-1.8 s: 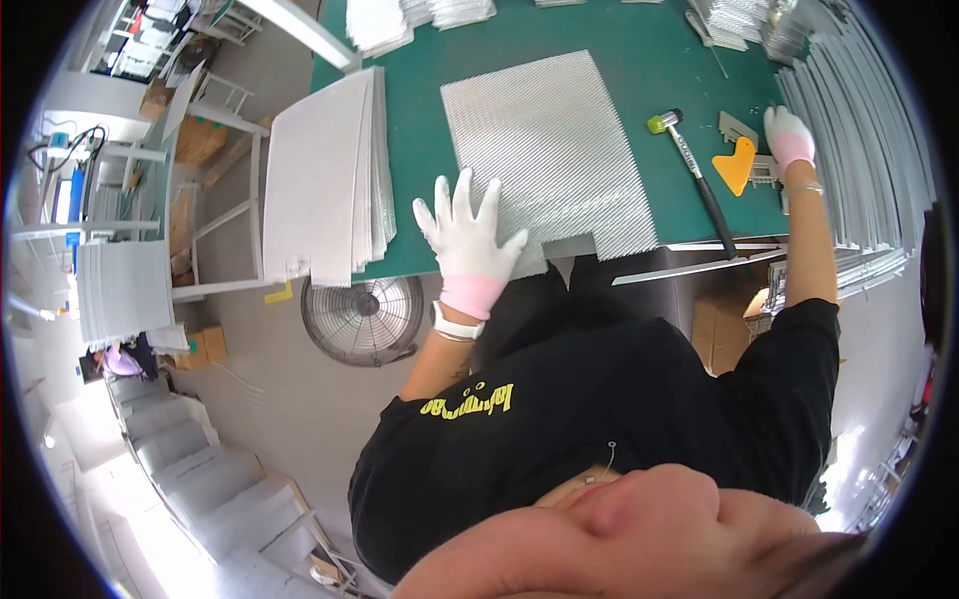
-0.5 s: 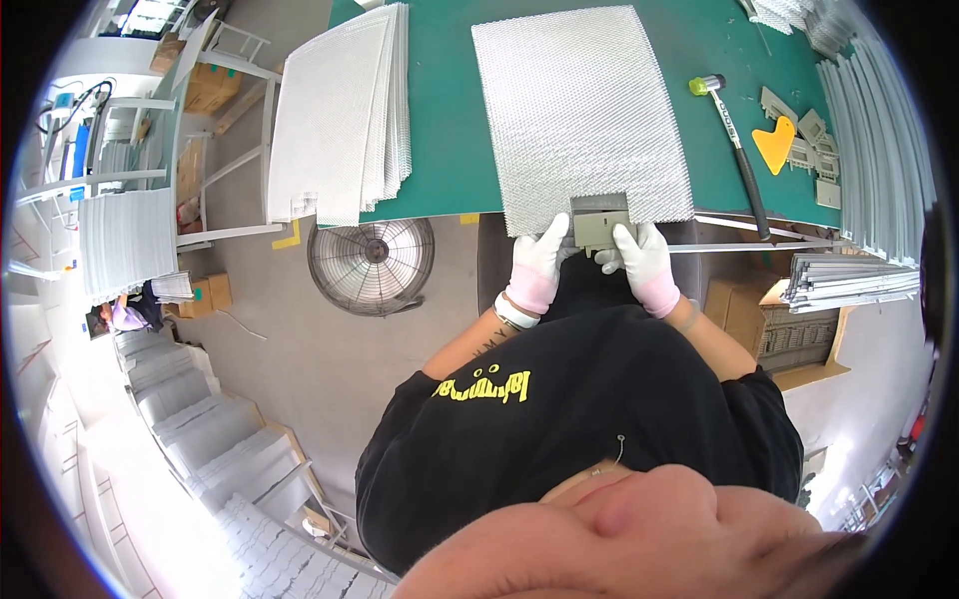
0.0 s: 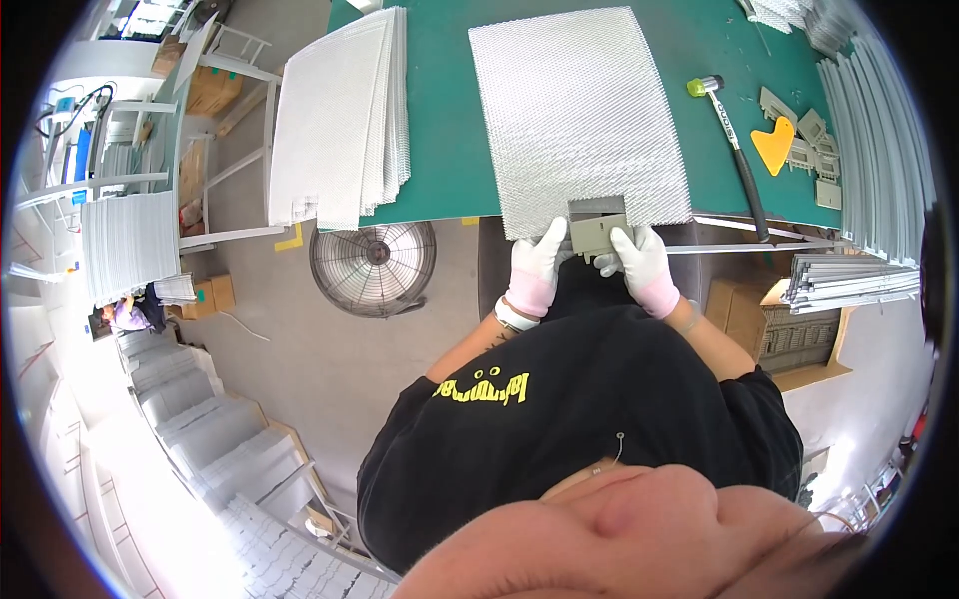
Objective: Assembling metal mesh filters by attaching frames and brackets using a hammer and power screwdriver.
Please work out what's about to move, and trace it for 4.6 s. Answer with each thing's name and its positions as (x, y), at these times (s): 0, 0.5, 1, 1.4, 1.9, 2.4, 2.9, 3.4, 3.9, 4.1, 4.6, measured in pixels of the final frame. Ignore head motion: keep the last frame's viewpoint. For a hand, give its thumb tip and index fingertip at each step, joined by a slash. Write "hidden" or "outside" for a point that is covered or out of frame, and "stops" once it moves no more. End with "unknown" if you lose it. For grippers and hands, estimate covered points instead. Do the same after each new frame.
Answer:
notched metal mesh sheet: (578, 123) (580, 123) (578, 121) (577, 120) (585, 114) (596, 147) (600, 162) (608, 140) (593, 79) stops
gray plastic bracket: (598, 234) (602, 233) (597, 239) (594, 234) (600, 228) (659, 242) (659, 257) (642, 233) (604, 145) stops
aluminum frame strip: (779, 247) (779, 247) (779, 247) (779, 247) (779, 247) (779, 247) (779, 247) (779, 247) (770, 252) (711, 236) (617, 334)
left hand: (558, 220)/(572, 221) (572, 229)/(582, 229) (590, 231)/(596, 242) (583, 230)/(595, 232) (603, 185)/(625, 154) (651, 216)/(657, 164) (647, 236)/(655, 184) (633, 201)/(655, 163) (616, 292)/(624, 272) (511, 241)/(557, 218) (442, 240)/(475, 254)
right hand: (613, 227)/(605, 231) (606, 231)/(605, 230) (635, 219)/(624, 223) (633, 218)/(624, 223) (606, 218)/(586, 227) (665, 221)/(650, 217) (661, 231)/(651, 236) (628, 223)/(611, 236) (677, 256)/(674, 250) (636, 296)/(625, 282) (906, 359)/(900, 354)

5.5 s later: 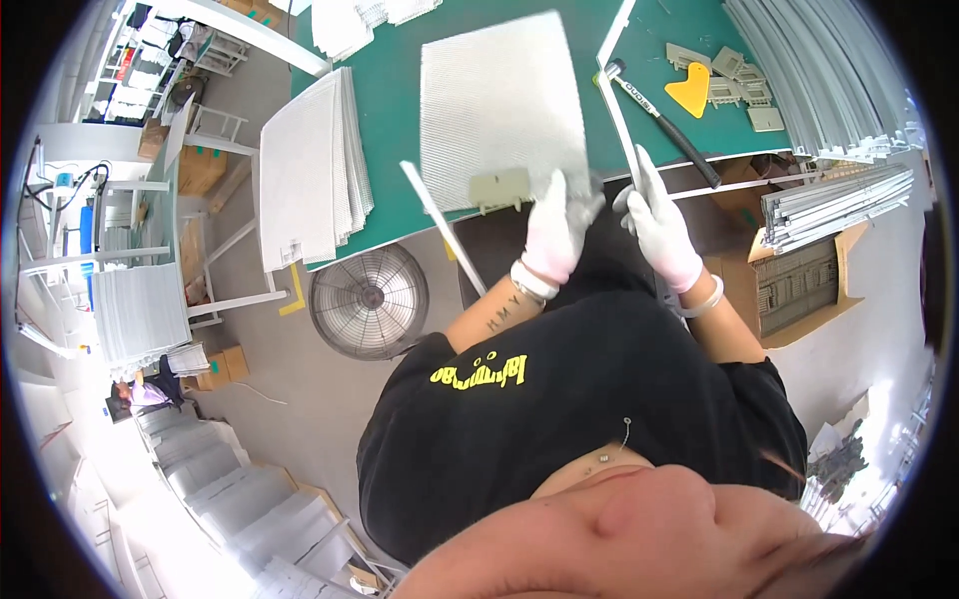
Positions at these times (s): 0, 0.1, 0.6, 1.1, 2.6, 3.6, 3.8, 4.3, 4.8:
notched metal mesh sheet: (502, 108) (483, 83) (472, 66) (460, 72) (370, 16) outside outside outside (474, 39)
gray plastic bracket: (499, 189) (487, 153) (483, 119) (484, 124) (458, 160) (459, 40) (452, 34) (481, 82) (486, 125)
aluminum frame strip: (658, 277) (660, 282) (640, 277) (654, 292) (568, 289) (485, 149) (482, 149) (492, 140) (478, 135)
left hand: (553, 172)/(581, 166) (539, 134)/(568, 125) (545, 91)/(556, 83) (553, 93)/(566, 86) (330, 241)/(315, 197) (356, 96)/(337, 117) (335, 85)/(322, 114) (391, 118)/(379, 132) (374, 106)/(371, 111)
right hand: (628, 189)/(624, 154) (627, 191)/(627, 148) (602, 180)/(603, 143) (591, 127)/(580, 102) (594, 78)/(578, 43) outside outside (594, 43)/(593, 33) (596, 17)/(592, 6)

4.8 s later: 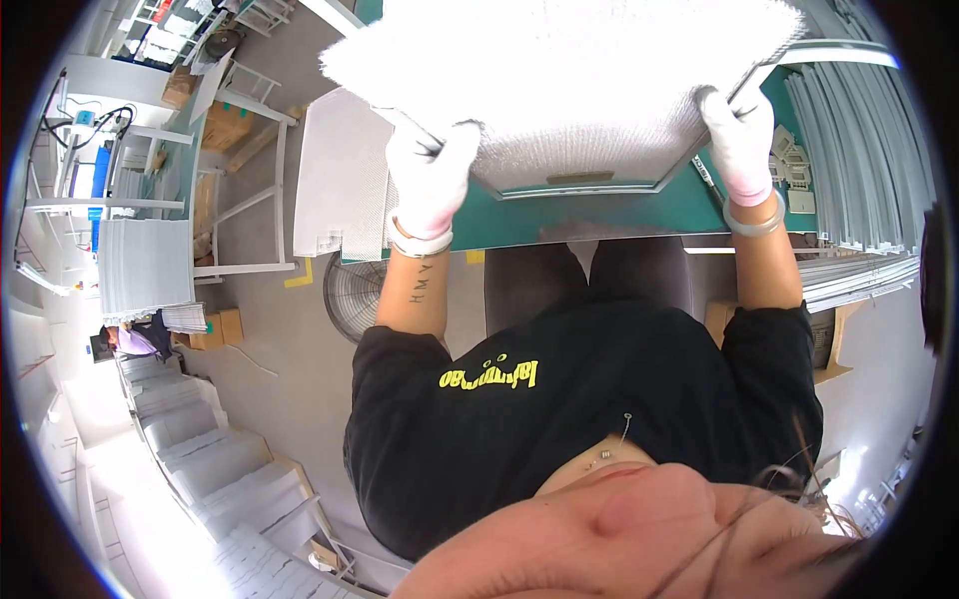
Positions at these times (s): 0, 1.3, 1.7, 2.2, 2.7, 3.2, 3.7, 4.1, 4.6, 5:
notched metal mesh sheet: (577, 82) (619, 284) (599, 131) (626, 267) (615, 295) (619, 295) (599, 217) (560, 103) stops
aluminum frame strip: (578, 192) (591, 162) (785, 108) (578, 170) (578, 181) (575, 183) (574, 165) (578, 186) (579, 177) (569, 174)
left hand: (467, 125)/(462, 128) (573, 234)/(582, 194) (415, 220)/(423, 173) (518, 310)/(548, 274) (524, 245)/(543, 211) (532, 243)/(544, 210) (496, 273)/(493, 236) (442, 89)/(420, 76) (434, 96)/(417, 111) (440, 101)/(418, 118)
right hand: (693, 94)/(690, 80) (757, 314)/(777, 289) (757, 141)/(724, 121) (770, 271)/(763, 253) (756, 328)/(765, 291) (757, 322)/(765, 293) (741, 203)/(740, 160) (621, 178)/(672, 122) (749, 151)/(765, 122) (752, 164)/(752, 142)

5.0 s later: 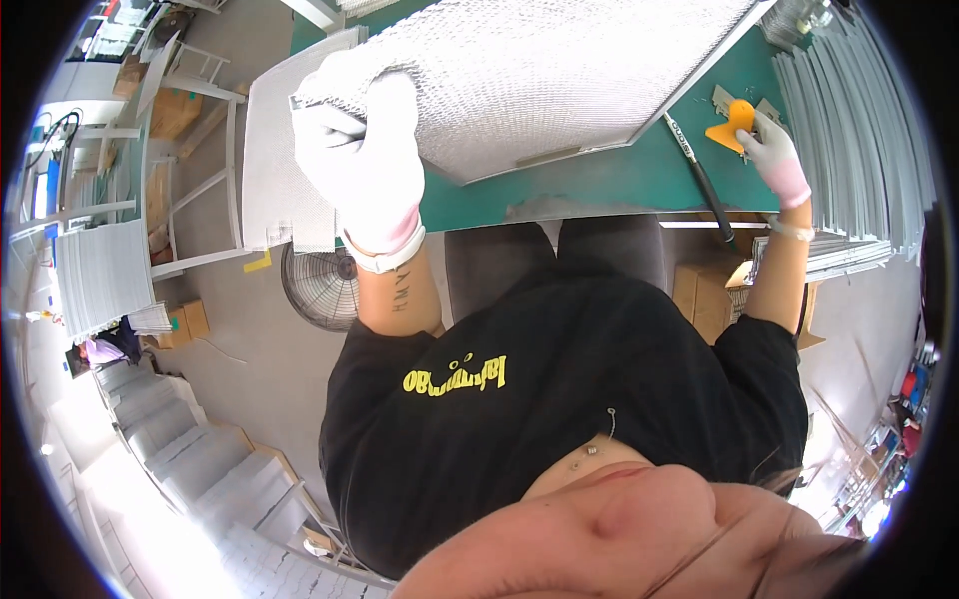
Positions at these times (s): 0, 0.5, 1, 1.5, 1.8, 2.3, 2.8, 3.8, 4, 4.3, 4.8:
notched metal mesh sheet: (539, 78) (530, 85) (535, 79) (551, 89) (570, 86) (564, 93) (549, 125) (532, 150) (525, 147) (509, 141) (512, 105)
gray plastic bracket: (547, 157) (541, 159) (536, 161) (557, 167) (571, 163) (573, 175) (559, 201) (539, 212) (532, 217) (521, 214) (526, 196)
aluminum frame strip: (550, 163) (541, 166) (537, 169) (560, 174) (573, 171) (575, 185) (561, 209) (539, 221) (533, 225) (521, 223) (526, 204)
yellow plastic scraper: (731, 127) (602, 148) (723, 114) (727, 142) stops
left hand: (392, 78)/(365, 100) (378, 63)/(358, 63) (411, 75)/(390, 80) (382, 115)/(380, 93) (393, 107)/(372, 79) (391, 93)/(374, 75) (402, 105)/(373, 71) (433, 101)/(432, 69) (428, 97)/(415, 61) (400, 73)/(321, 55) (383, 57)/(337, 40)
right hand: (735, 141)/(735, 118) (628, 147)/(623, 145) (710, 127)/(712, 113) (712, 52)/(723, 50) (695, 52)/(710, 29) (742, 51)/outside (724, 82)/(668, 25) (675, 91)/(594, 29) (628, 81)/(529, 25) (628, 76)/(532, 27) (619, 32)/outside

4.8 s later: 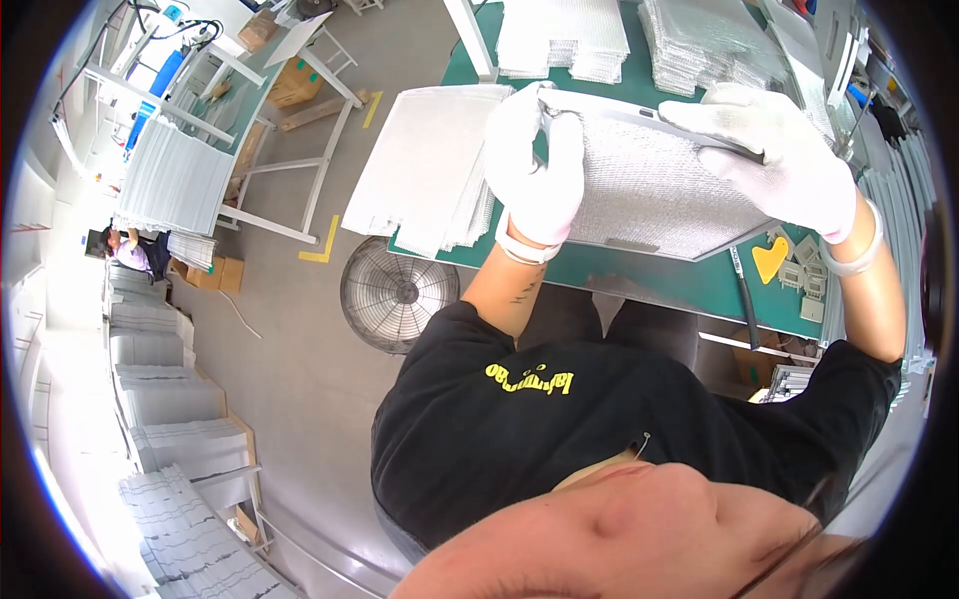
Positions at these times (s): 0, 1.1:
right hand: (715, 153)/(677, 115) (652, 135)/(602, 97)

